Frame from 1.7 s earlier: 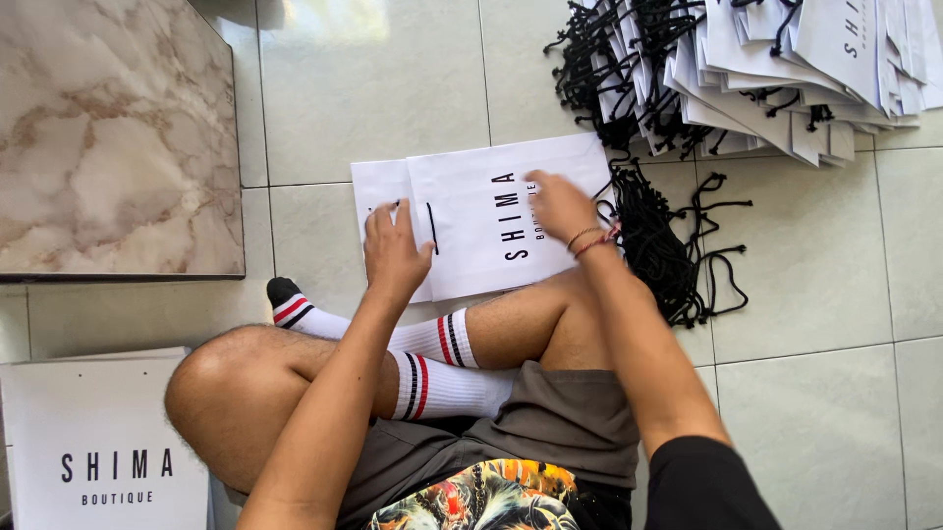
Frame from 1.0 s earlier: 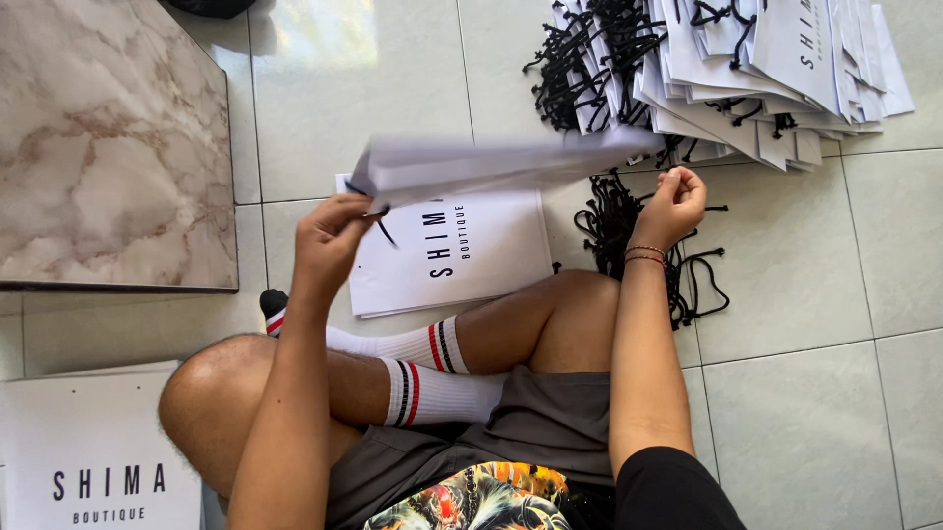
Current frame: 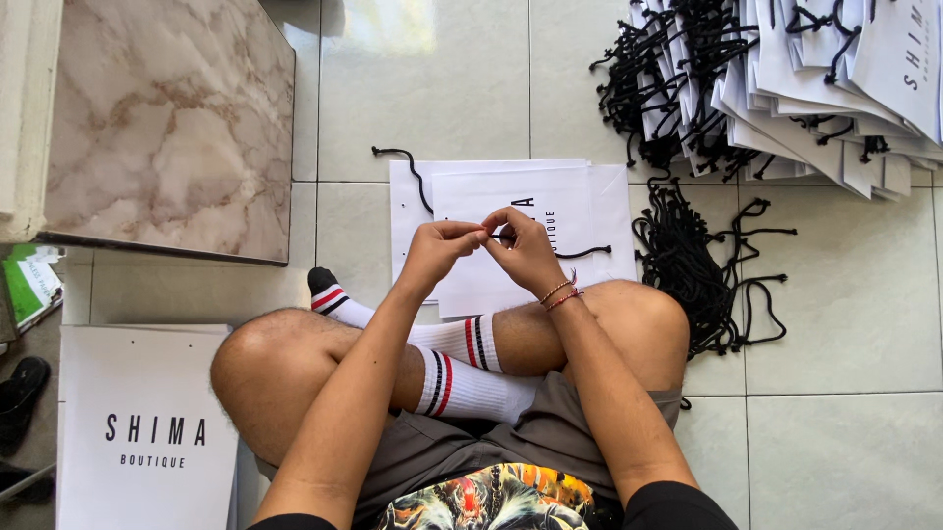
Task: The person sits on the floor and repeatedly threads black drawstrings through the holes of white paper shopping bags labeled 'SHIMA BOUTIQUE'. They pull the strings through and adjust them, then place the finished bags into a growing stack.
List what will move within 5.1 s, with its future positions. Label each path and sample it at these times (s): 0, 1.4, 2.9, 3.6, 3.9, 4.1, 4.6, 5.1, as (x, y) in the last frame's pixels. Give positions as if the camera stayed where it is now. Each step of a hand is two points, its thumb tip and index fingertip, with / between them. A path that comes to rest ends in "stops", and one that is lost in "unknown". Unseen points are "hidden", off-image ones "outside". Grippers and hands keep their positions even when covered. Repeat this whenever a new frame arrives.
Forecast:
white SHIMA paper bag: (530, 236) (552, 239) (545, 235) stops
black drawstring cord: (548, 250) (550, 256) (481, 230) (480, 227) (486, 239) (479, 225) (491, 241) (498, 217)
left hand: (485, 234)/(482, 225) (479, 243)/(475, 217) (472, 235)/(476, 219) (486, 236)/(480, 234) (476, 238)/(478, 242) (473, 230)/(478, 227) (486, 232)/(483, 229) (454, 235)/(444, 210)
right hand: (481, 237)/(484, 229) (482, 221)/(484, 224) (475, 237)/(474, 211) (481, 237)/(475, 222) (487, 242)/(489, 246) (484, 232)/(480, 222) (492, 222)/(490, 221) (512, 217)/(510, 207)

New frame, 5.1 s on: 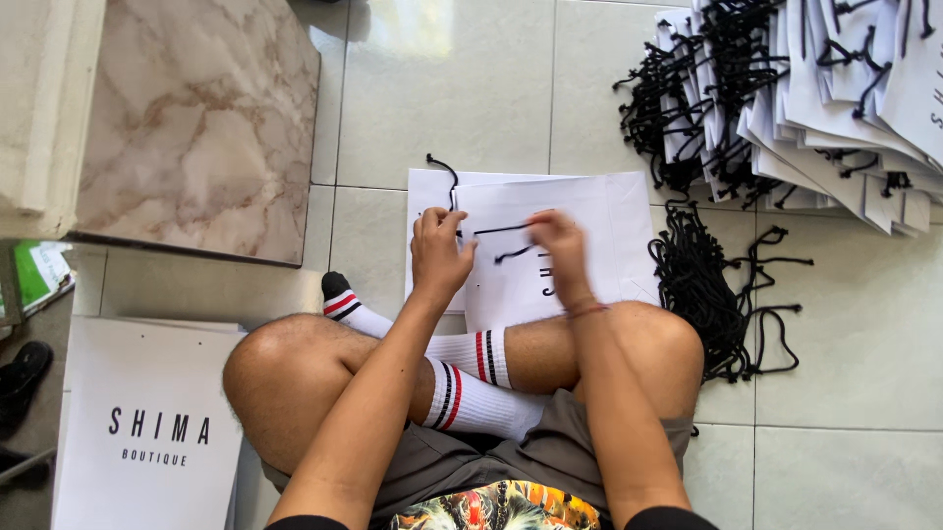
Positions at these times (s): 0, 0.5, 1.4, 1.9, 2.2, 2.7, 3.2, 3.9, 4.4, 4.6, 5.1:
white SHIMA paper bag: (557, 247) (567, 248) (569, 248) (566, 243) (566, 242) (564, 240) stops
black drawstring cord: (516, 228) (518, 223) (504, 230) (508, 232) (511, 230) (509, 229) (506, 229) (506, 225) (470, 235) (485, 238) (499, 232)
left hand: (472, 244)/(463, 218) (484, 220)/(490, 230) (493, 249)/(480, 229) (469, 273)/(470, 263) (477, 270)/(479, 264) (482, 264)/(485, 261) (482, 267)/(480, 269) (482, 266)/(477, 268) (437, 204)/(445, 216) (482, 226)/(495, 230) (498, 243)/(497, 243)
right hand: (531, 229)/(529, 219) (514, 240)/(523, 225) (496, 258)/(497, 245) (492, 270)/(493, 270) (492, 269)/(495, 271) (494, 269)/(489, 266) (500, 265)/(494, 262) (503, 261)/(488, 243) (494, 269)/(487, 253) (494, 261)/(492, 217) (505, 241)/(499, 225)

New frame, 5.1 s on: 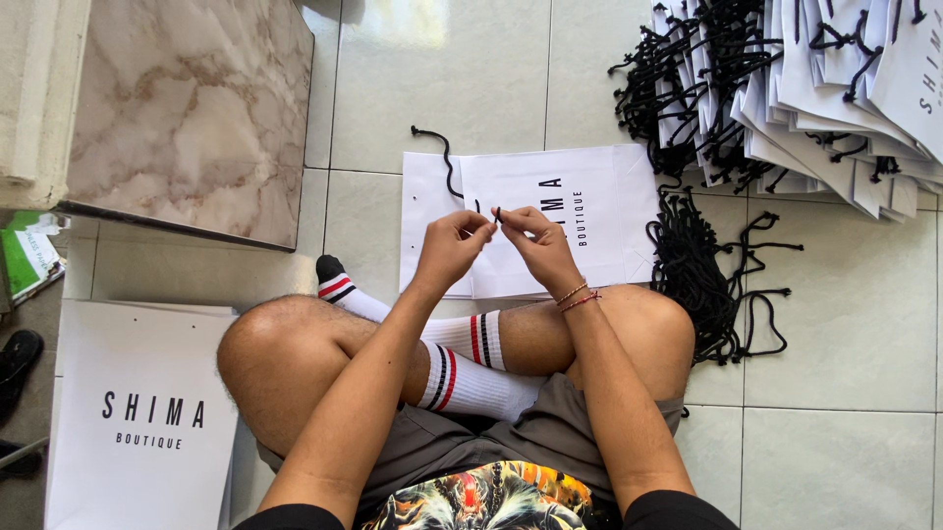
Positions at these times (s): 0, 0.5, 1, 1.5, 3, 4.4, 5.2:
white SHIMA paper bag: (560, 219) (560, 219) (560, 219) (560, 219) (539, 196) (930, 57) (930, 57)
white SHIMA paper bag: (430, 197) (430, 197) (430, 197) (430, 197) (430, 197) (508, 223) (551, 235)
black drawstring cord: (494, 216) (495, 229) (501, 218) (499, 217) (473, 271) hidden hidden
black drawstring cord: hidden hidden hidden hidden hidden (641, 241) (571, 258)
left hand: (493, 228)/(492, 227) (488, 229)/(493, 234) (503, 223)/(503, 220) (497, 223)/(499, 220) (475, 221)/(478, 220) (413, 248)/(402, 233) (451, 230)/(449, 230)
right hand: (500, 226)/(494, 209) (500, 233)/(503, 237) (510, 218)/(509, 217) (511, 214)/(507, 212) (479, 262)/(480, 262) (633, 257)/(641, 247) (498, 233)/(491, 225)

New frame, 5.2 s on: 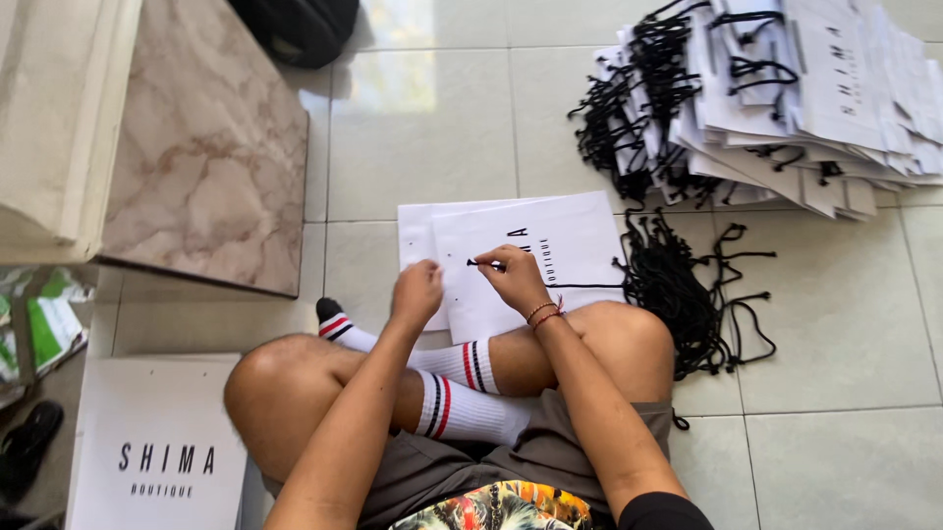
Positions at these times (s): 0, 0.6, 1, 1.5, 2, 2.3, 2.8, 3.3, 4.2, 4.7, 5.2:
black drawstring cord: (548, 283) (537, 287) (539, 289) (543, 288) (539, 290) (534, 284) (528, 280) (479, 270) (477, 263) (481, 271) (485, 273)
left hand: (439, 269)/(438, 269) (464, 271)/(453, 258) (453, 275)/(438, 261) (466, 273)/(459, 252) (463, 249)/(469, 253) (462, 256)/(463, 251) (461, 261)/(457, 261) (460, 257)/(470, 257) (470, 260)/(472, 264) (477, 251)/(477, 251) (476, 257)/(475, 255)
right hand: (480, 266)/(473, 260) (467, 272)/(465, 266) (471, 267)/(471, 269) (473, 254)/(474, 257) (469, 267)/(466, 257) (470, 267)/(463, 252) (472, 268)/(466, 247) (468, 262)/(469, 241) (475, 263)/(478, 267) (487, 247)/(484, 249) (488, 249)/(489, 253)

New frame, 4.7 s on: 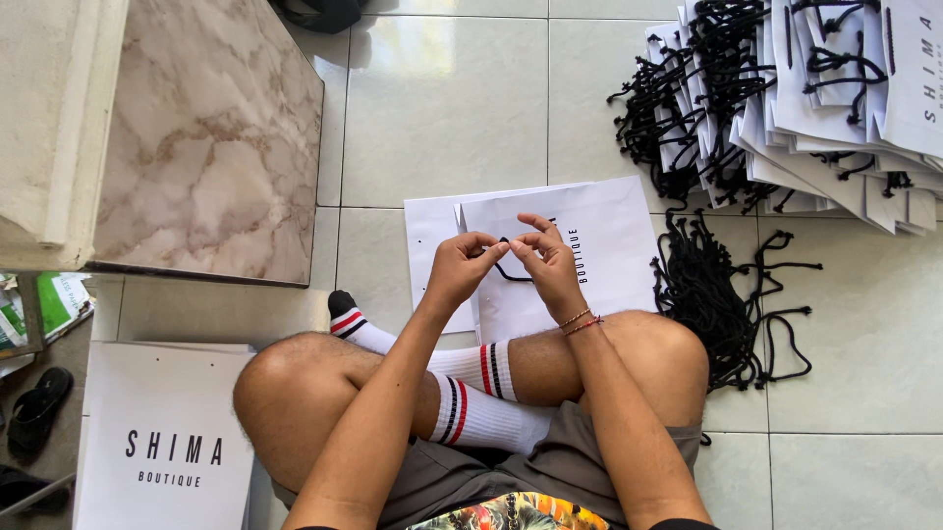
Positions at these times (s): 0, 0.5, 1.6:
black drawstring cord: (507, 268) (510, 269) (518, 250)
left hand: (503, 246)/(503, 245) (502, 252)/(501, 250) (486, 233)/(500, 246)

